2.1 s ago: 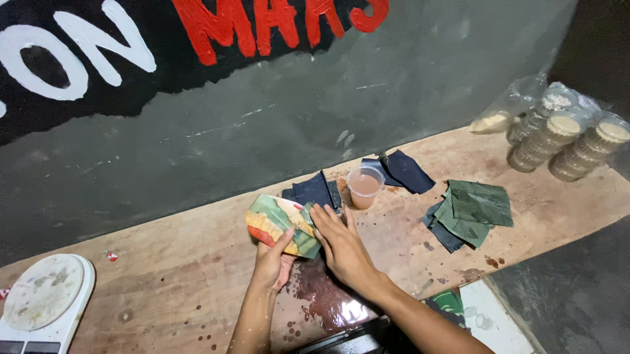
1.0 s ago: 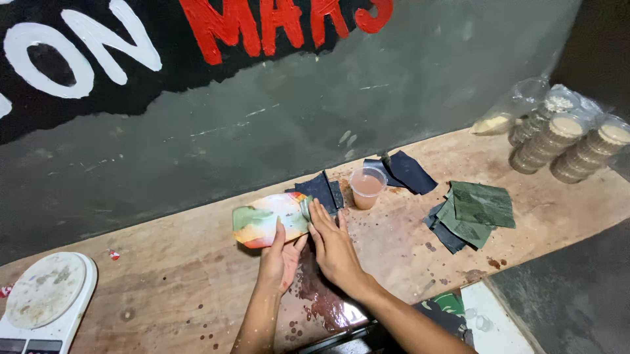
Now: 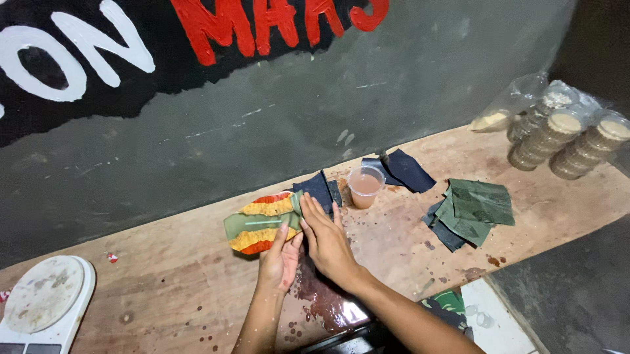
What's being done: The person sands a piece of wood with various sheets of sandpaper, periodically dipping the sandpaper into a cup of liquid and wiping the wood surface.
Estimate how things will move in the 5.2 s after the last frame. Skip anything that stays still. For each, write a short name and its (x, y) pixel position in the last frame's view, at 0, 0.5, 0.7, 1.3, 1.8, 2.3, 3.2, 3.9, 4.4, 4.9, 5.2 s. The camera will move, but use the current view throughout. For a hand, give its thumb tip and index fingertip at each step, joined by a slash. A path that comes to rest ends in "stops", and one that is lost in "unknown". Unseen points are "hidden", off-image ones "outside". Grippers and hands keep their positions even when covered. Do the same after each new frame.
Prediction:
small folded green sandpaper: (297, 202) (301, 204) (295, 221) (298, 225) (301, 212) (307, 201) (299, 220) (303, 218) (301, 227) (298, 230) (301, 204)
right hand: (302, 223)/(300, 196) (307, 226)/(304, 199) (303, 246)/(302, 216) (306, 251)/(302, 223) (309, 236)/(304, 207) (308, 225)/(309, 197) (308, 245)/(303, 216) (310, 243)/(307, 215) (306, 253)/(304, 223) (306, 254)/(301, 225) (307, 228)/(305, 200)

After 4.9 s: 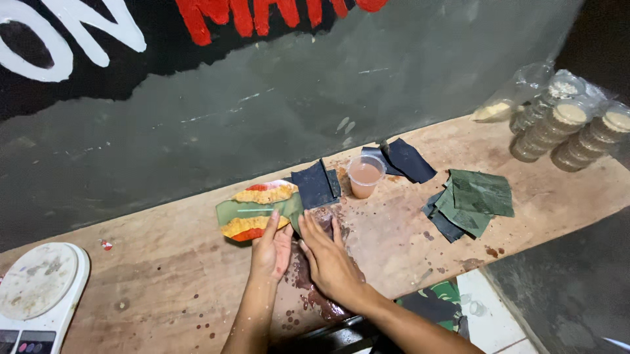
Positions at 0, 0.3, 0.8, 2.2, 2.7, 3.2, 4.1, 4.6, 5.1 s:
small folded green sandpaper: (296, 220) (300, 195) (302, 197) (304, 208) (300, 205) (305, 197) (302, 213) (301, 217) (300, 221)
left hand: (278, 213)/(278, 204) (287, 213)/(291, 202) (289, 213)/(294, 209) (283, 215)/(287, 201) (284, 216)/(286, 204) (287, 217)/(290, 203) (284, 216)/(282, 200) (283, 216)/(284, 205) (280, 216)/(278, 204)
right hand: (304, 245)/(299, 216) (305, 218)/(304, 190) (308, 220)/(306, 191) (310, 233)/(307, 203) (309, 233)/(305, 200) (310, 223)/(308, 192) (311, 237)/(306, 206) (308, 243)/(306, 211) (306, 248)/(303, 217)

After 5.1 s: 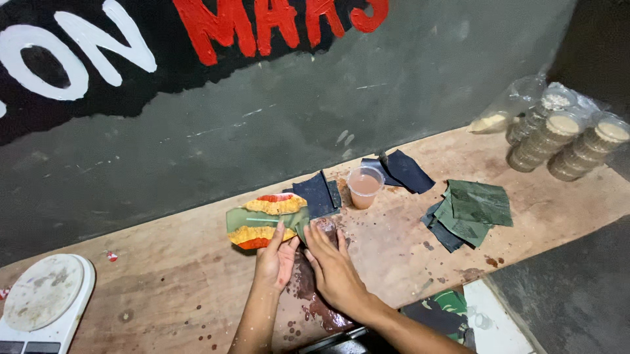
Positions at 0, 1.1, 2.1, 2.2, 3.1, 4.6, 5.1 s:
small folded green sandpaper: (301, 230) (300, 229) (300, 225) (298, 230) (308, 215) (305, 202) (305, 201)
left hand: (282, 225)/(280, 214) (279, 223)/(277, 210) (280, 223)/(281, 210) (278, 224)/(282, 214) (287, 225)/(284, 207) (289, 219)/(294, 214) (288, 221)/(288, 208)
right hand: (307, 256)/(304, 226) (308, 257)/(303, 227) (307, 250)/(303, 220) (306, 254)/(301, 225) (311, 238)/(307, 209) (310, 225)/(308, 196) (310, 227)/(309, 199)

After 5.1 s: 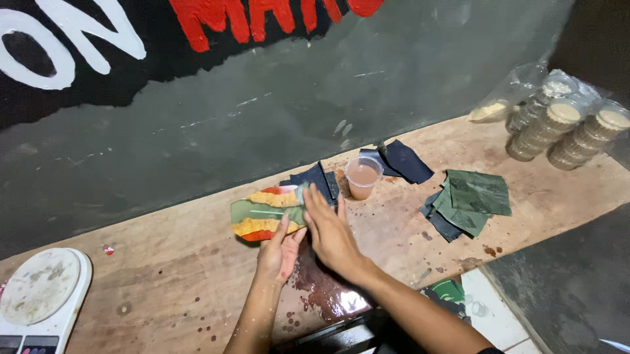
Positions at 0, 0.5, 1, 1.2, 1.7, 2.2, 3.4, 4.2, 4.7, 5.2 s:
green, yellow and red wood slab: (269, 213) (265, 214) (263, 213) (270, 214) (266, 212) (266, 212) (268, 213) (283, 214) (268, 226) (283, 234)
small folded green sandpaper: (302, 194) (299, 214) (296, 223) (303, 202) (300, 209) (299, 213) (301, 205) (313, 181) (296, 222) (343, 170)
left hand: (285, 213)/(285, 200) (280, 216)/(280, 205) (275, 216)/(274, 201) (286, 218)/(286, 200) (282, 216)/(291, 205) (279, 215)/(284, 203) (283, 211)/(290, 204) (293, 214)/(296, 202) (225, 222)/(259, 197) (244, 214)/(284, 200)
right hand: (307, 219)/(306, 191) (305, 239)/(301, 211) (305, 249)/(299, 219) (309, 225)/(307, 196) (307, 233)/(303, 203) (306, 241)/(301, 211) (307, 230)/(304, 201) (317, 200)/(314, 176) (307, 236)/(296, 218) (355, 186)/(347, 167)

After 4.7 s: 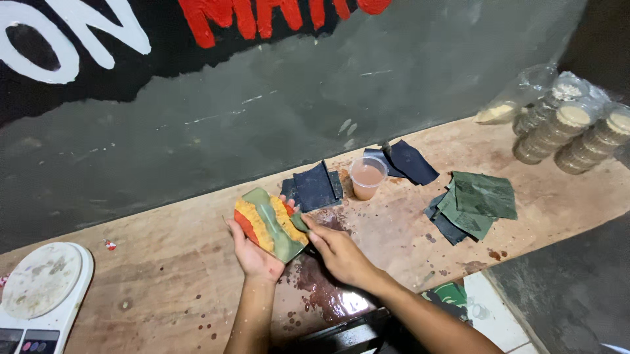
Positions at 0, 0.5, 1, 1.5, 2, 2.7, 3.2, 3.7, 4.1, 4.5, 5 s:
green, yellow and red wood slab: (271, 225) (285, 233) (290, 230) (291, 231) (290, 233) (289, 232) (291, 233) (287, 235) (290, 232) (294, 234) (294, 238)
small folded green sandpaper: (299, 221) (348, 171) (332, 165) (317, 160) (303, 156) (281, 228) (293, 255) (283, 208) (285, 226) (289, 243) (295, 214)
left hand: (228, 220)/(262, 196) (247, 213)/(287, 199) (249, 208)/(300, 200) (249, 209)/(300, 202) (257, 207)/(296, 199) (257, 208)/(287, 204) (256, 209)/(300, 202) (256, 205)/(298, 200) (257, 210)/(288, 205) (256, 210)/(265, 212) (259, 210)/(292, 209)
right hand: (310, 236)/(300, 217) (360, 186)/(352, 168) (363, 175)/(366, 175) (365, 180)/(367, 177) (319, 167)/(304, 159) (318, 241)/(279, 224) (320, 279)/(291, 255) (286, 236)/(282, 214) (315, 255)/(285, 225) (314, 264)/(285, 243) (304, 241)/(286, 220)

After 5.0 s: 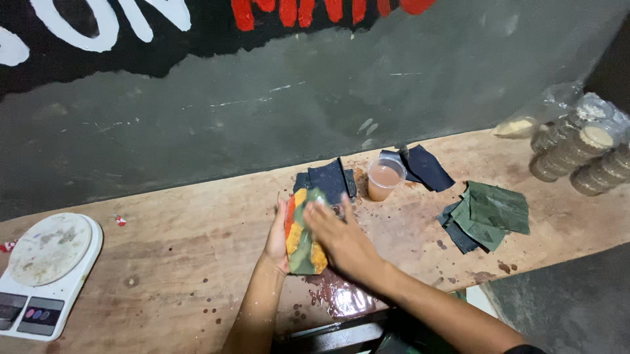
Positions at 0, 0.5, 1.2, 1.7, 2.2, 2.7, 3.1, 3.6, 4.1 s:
small folded green sandpaper: (310, 207) (311, 200) (312, 208) (311, 210) (311, 207) (310, 202) (307, 229) (300, 239) (301, 233)
left hand: (274, 200)/(306, 202) (284, 191)/(327, 200) (280, 197)/(316, 202) (285, 194)/(326, 203) (283, 196)/(325, 208) (280, 195)/(325, 207) (274, 200)/(305, 209) (282, 195)/(325, 206) (281, 197)/(292, 198)
right hand: (317, 235)/(301, 213) (323, 222)/(308, 204) (332, 235)/(306, 217) (332, 228)/(308, 217) (336, 227)/(306, 217) (330, 224)/(307, 212) (326, 241)/(303, 234) (323, 261)/(296, 253) (330, 245)/(299, 238)

